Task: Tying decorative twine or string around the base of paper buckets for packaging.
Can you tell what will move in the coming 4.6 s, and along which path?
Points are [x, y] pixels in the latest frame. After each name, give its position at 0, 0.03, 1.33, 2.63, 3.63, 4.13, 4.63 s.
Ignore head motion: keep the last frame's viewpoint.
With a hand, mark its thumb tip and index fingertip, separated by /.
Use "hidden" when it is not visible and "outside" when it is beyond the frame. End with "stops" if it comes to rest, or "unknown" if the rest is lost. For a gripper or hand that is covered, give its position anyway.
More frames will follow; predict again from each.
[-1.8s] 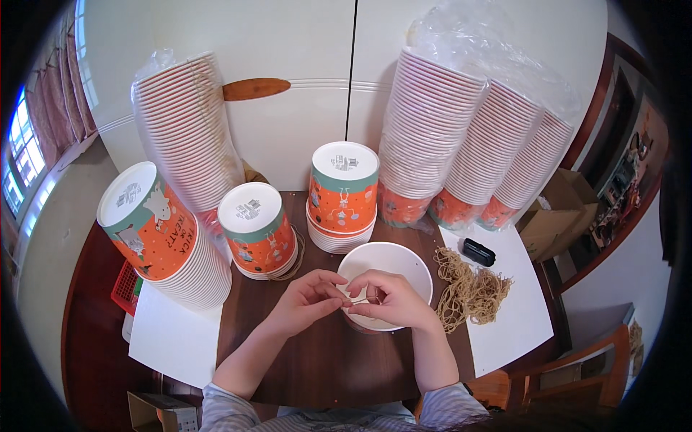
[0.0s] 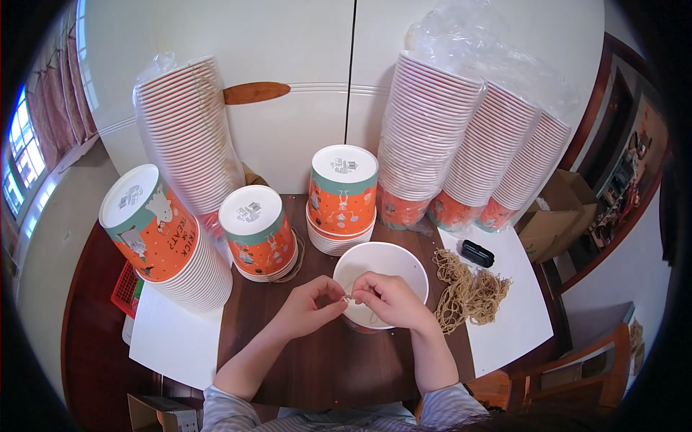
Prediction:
orange paper bucket with white interior: [381, 283] [380, 283] [375, 286] [370, 291] [366, 293] [366, 293] [375, 289]
piece of jute twine: [350, 299] [350, 299] [349, 295] [321, 330] [322, 333] [318, 347] [333, 346]
left hand: [344, 304]/[342, 295] [344, 303]/[342, 294] [338, 294]/[340, 290] [320, 308]/[314, 307] [315, 345]/[318, 344] [322, 322]/[326, 321] [339, 320]/[341, 322]
right hand: [356, 294]/[356, 294] [356, 295]/[356, 294] [355, 294]/[357, 291] [320, 365]/[314, 359] [312, 371]/[309, 366] [314, 389]/[313, 385] [333, 391]/[324, 389]

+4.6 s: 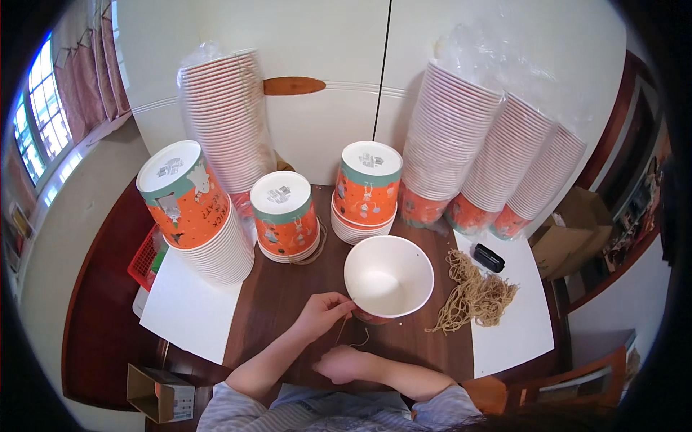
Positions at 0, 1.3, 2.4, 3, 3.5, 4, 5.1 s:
orange paper bucket with white interior: [388, 278] [387, 289] [393, 286] [393, 285] [363, 293] stops
piece of jute twine: [342, 329] [379, 345] [381, 339] [383, 352] [411, 349] [404, 356] [349, 281]
left hand: [351, 304]/[352, 306] [374, 345]/[374, 337] [380, 330]/[376, 328] [347, 314]/[354, 296] [386, 354]/[390, 341] [371, 370]/[376, 368] [347, 291]/[342, 285]
right hand: [335, 375]/[327, 372] [379, 348]/[372, 349] [378, 350]/[378, 345] [377, 378]/[380, 376] [387, 404]/[377, 403] [473, 316]/[459, 336] [354, 287]/[355, 268]

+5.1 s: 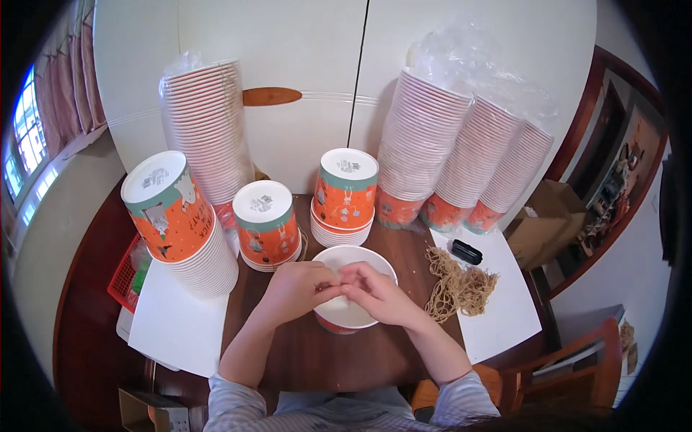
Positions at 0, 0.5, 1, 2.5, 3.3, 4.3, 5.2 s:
piece of jute twine: [341, 281] [336, 278] [309, 278] [312, 285] stops
left hand: [340, 291]/[334, 285] [306, 277]/[302, 274] [303, 283]/[301, 281] [297, 294]/[299, 287] [300, 290]/[302, 283] stops
right hand: [346, 287]/[345, 268] [321, 264]/[322, 268] [311, 280]/[309, 278] [319, 286]/[321, 283] [316, 289]/[312, 285] [315, 286]/[313, 285] [316, 281]/[314, 280]

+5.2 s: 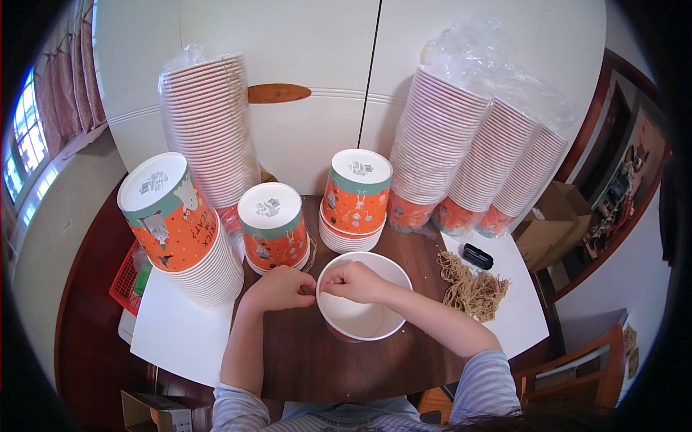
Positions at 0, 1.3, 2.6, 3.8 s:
piece of jute twine: [320, 292] [319, 295] [311, 294] [340, 295]
left hand: [312, 301]/[313, 293] [312, 300]/[312, 292] [294, 295]/[296, 293] [338, 283]/[343, 279]
right hand: [326, 289]/[323, 288] [326, 296]/[324, 292] [330, 302]/[328, 298] [360, 298]/[354, 297]

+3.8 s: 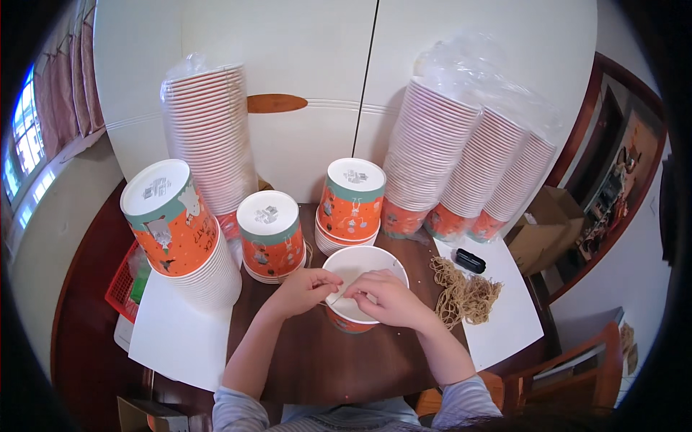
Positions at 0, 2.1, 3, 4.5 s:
left hand: [335, 288]/[340, 284] [321, 295]/[322, 283] [324, 290]/[329, 282] unknown
right hand: [356, 301]/[351, 300] [333, 297]/[335, 287] [338, 293]/[343, 280] [339, 297]/[341, 288]

